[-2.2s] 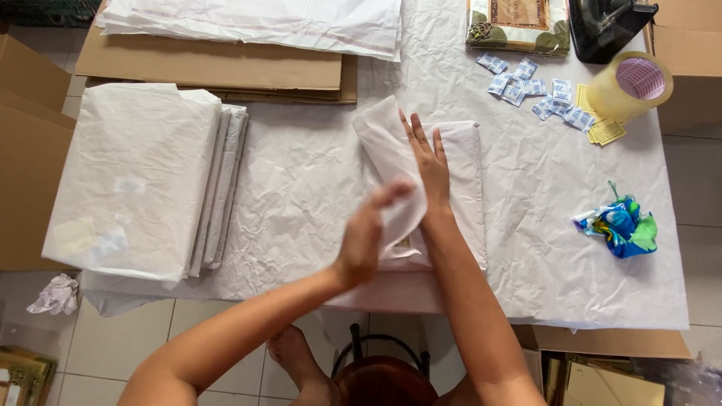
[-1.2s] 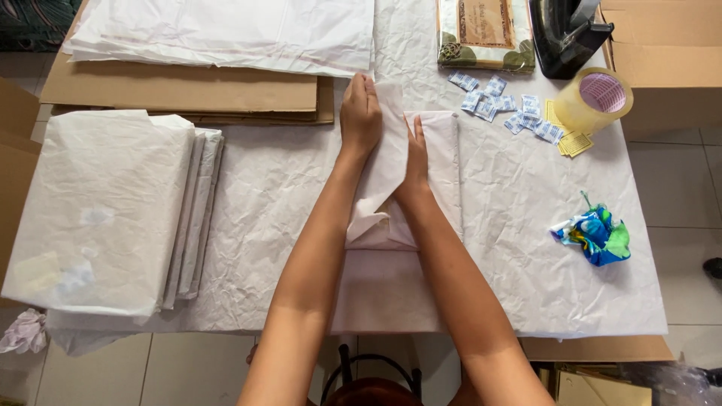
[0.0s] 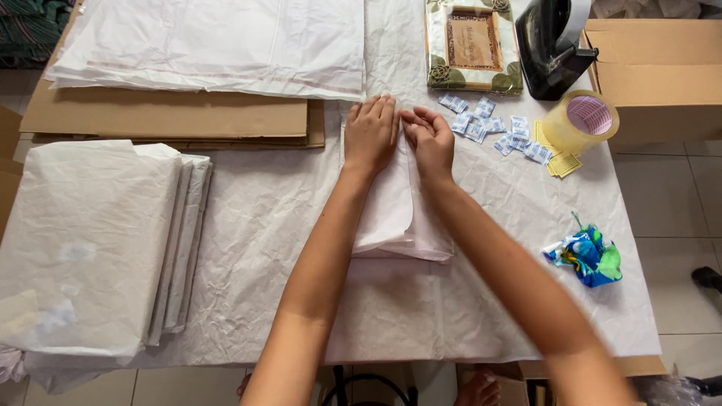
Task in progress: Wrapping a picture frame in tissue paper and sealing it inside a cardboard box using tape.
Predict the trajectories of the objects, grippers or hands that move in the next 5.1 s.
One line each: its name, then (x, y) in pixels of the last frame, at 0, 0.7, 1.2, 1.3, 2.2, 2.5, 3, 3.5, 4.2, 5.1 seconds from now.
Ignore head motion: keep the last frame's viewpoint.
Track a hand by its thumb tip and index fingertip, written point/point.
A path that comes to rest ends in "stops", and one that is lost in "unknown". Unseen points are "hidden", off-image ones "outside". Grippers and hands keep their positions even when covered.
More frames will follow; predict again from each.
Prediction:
strip of clear tape: hidden hidden hidden hidden hidden hidden (586, 32) (586, 55) (582, 69) (406, 161)
left hand: (399, 114)/(394, 101) (409, 115)/(397, 103) (410, 117)/(400, 112) (411, 124)/(398, 121) (410, 236)/(409, 132) stops
right hand: (412, 128)/(414, 109) (393, 246)/(401, 256) (405, 258)/(408, 262) (410, 261)/(411, 263) (438, 246)/(444, 236) (616, 58)/(612, 47) (593, 27)/(613, 17) (596, 68)/(591, 64) (599, 65)/(597, 67) (404, 181)/(410, 161)

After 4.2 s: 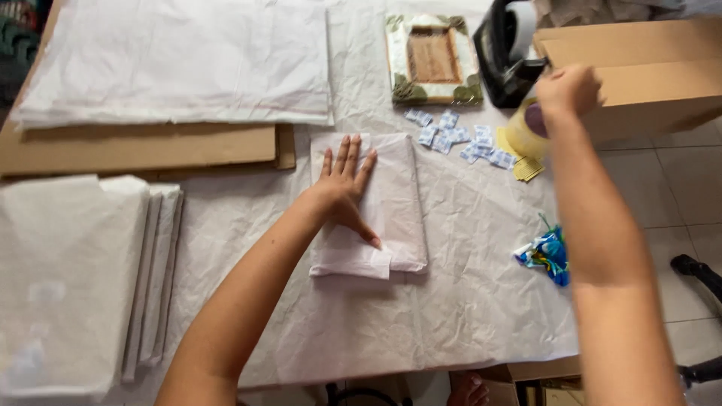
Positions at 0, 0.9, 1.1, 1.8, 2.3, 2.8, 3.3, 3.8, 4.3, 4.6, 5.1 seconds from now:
picture frame wrapped in white tissue: (368, 205) (367, 205) (366, 204) (369, 202) (323, 187) (195, 194) outside (26, 282) (53, 275) (38, 281) (38, 281)
strip of clear tape: (537, 79) (376, 177) (376, 179) hidden hidden hidden hidden hidden hidden hidden hidden
left hand: (377, 250)/(373, 150) (380, 251)/(371, 151) (379, 253)/(370, 152) (381, 249)/(371, 153) (403, 200)/(375, 176) (154, 218)/(168, 190) outside outside outside (188, 360)/(205, 377) (279, 364)/(307, 343)
right hand: (552, 74)/(550, 76) (375, 198)/(380, 178) (373, 199)/(385, 176) (401, 198)/(420, 208) (349, 154)/(337, 183) (402, 173)/(378, 188) (445, 204)/(429, 216) (398, 259)/(390, 265) (412, 250)/(403, 251) (426, 287)/(411, 253) (418, 283)/(403, 253)

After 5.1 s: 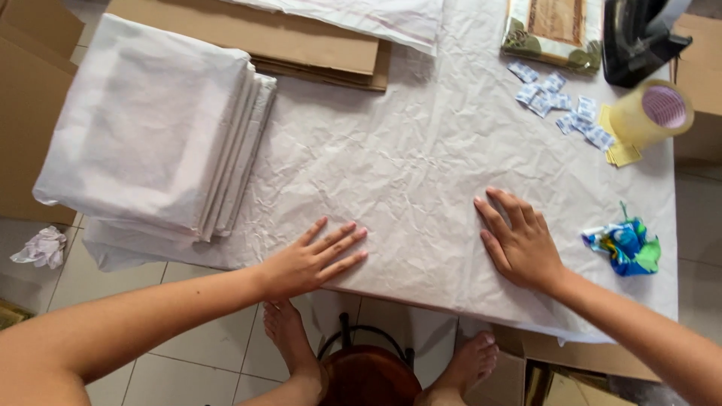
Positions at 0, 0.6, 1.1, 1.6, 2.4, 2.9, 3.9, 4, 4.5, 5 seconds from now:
white tissue paper sheet: (350, 16) (350, 16) (350, 16) (350, 16) (350, 16) (350, 16) (350, 16) (350, 16) outside outside
left hand: (334, 268)/(367, 255) (323, 286)/(364, 258) (297, 353)/(291, 346) (339, 316)/(334, 297) (347, 249)/(376, 229) (344, 257)/(371, 238) (354, 279)/(367, 237) (354, 288)/(365, 238) (337, 298)/(366, 241) (352, 267)/(358, 207)
right hand: (481, 234)/(474, 202) (478, 224)/(473, 193) (483, 221)/(478, 190) (480, 223)/(475, 190) (491, 206)/(500, 167) (488, 207)/(500, 167) (482, 198)/(489, 166) (473, 167)/(473, 150) (432, 56)/(416, 28) (521, 117)/(499, 101)

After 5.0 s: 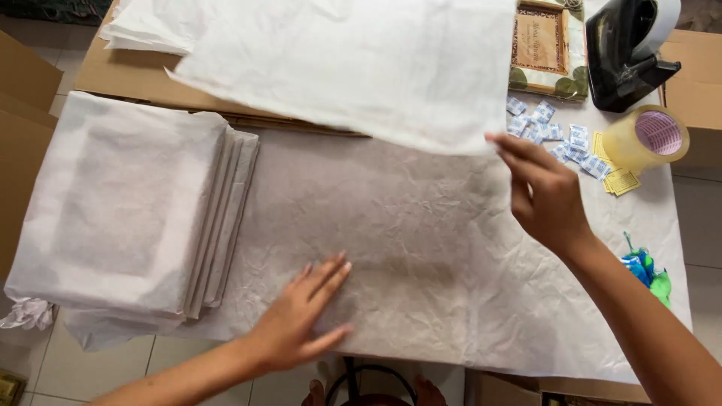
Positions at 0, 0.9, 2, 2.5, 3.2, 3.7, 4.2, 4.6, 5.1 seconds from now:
picture frame with green leaf corners: (544, 43) (544, 43) (544, 43) (544, 43) (544, 43) (542, 41) (546, 103) (454, 248) (449, 245)
white tissue paper sheet: (355, 62) (417, 182) (441, 266) (440, 261) stops
left hand: (351, 330)/(352, 265) (398, 243)/(393, 193) (405, 270)/(396, 222) (392, 226)/(386, 178) (406, 232)/(402, 181) (406, 232)/(400, 182) (394, 222)/(390, 186) (367, 198)/(377, 192) (378, 207)/(382, 190)
right hand: (517, 163)/(492, 148) (481, 234)/(476, 197) (445, 252)/(440, 213) (434, 241)/(431, 202) (525, 98)/(523, 53) (529, 65)/(522, 54) (550, 133)/(540, 121) (429, 305)/(415, 286) (474, 260)/(481, 237)

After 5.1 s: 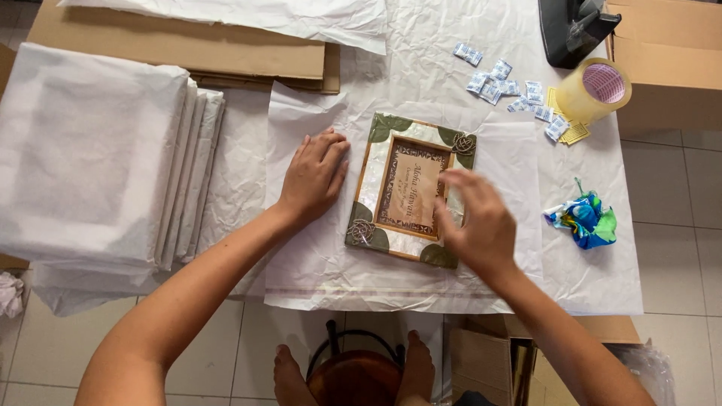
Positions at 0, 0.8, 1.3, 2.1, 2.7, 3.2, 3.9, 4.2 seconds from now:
picture frame with green leaf corners: (413, 189) (416, 187) (441, 168) (384, 180) (400, 203) (396, 197) stops
left hand: (346, 162)/(350, 147) (363, 166)/(360, 160) (393, 144)/(401, 147) (374, 149)/(401, 155) (348, 176)/(359, 192) (346, 181)/(342, 176) (335, 171)/(334, 141) (336, 170)/(333, 138)
right hand: (436, 203)/(442, 180) (465, 178)/(468, 172) (459, 133)/(474, 127) (436, 174)/(449, 144) (445, 190)/(459, 165) (437, 190)/(450, 163) (460, 172)/(463, 145) (456, 176)/(464, 150)

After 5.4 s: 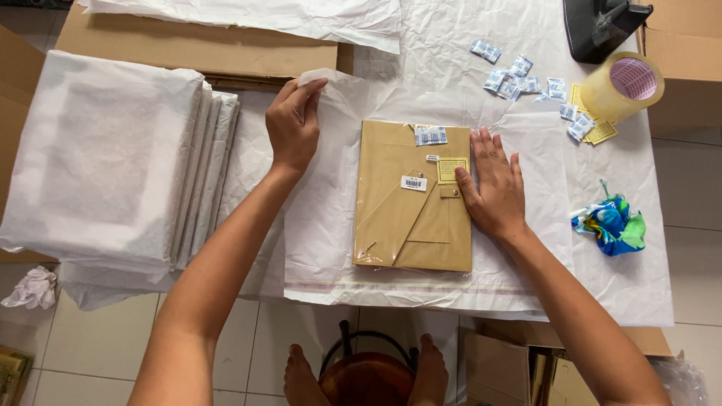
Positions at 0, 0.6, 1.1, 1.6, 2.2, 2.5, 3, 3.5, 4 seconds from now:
left hand: (316, 92)/(328, 82) (343, 156)/(356, 133) (362, 172)/(365, 146) (363, 172)/(364, 146) (363, 170)/(358, 145) (373, 140)/(362, 96) (382, 149)/(370, 69) (376, 140)/(364, 87) (371, 136)/(365, 114)
right hand: (456, 169)/(472, 134) (480, 168)/(482, 143) (471, 173)/(475, 149) (469, 173)/(475, 149) (473, 169)/(478, 149) (464, 135)/(480, 105) (458, 131)/(472, 78) (461, 129)/(471, 95) (468, 127)/(472, 117)

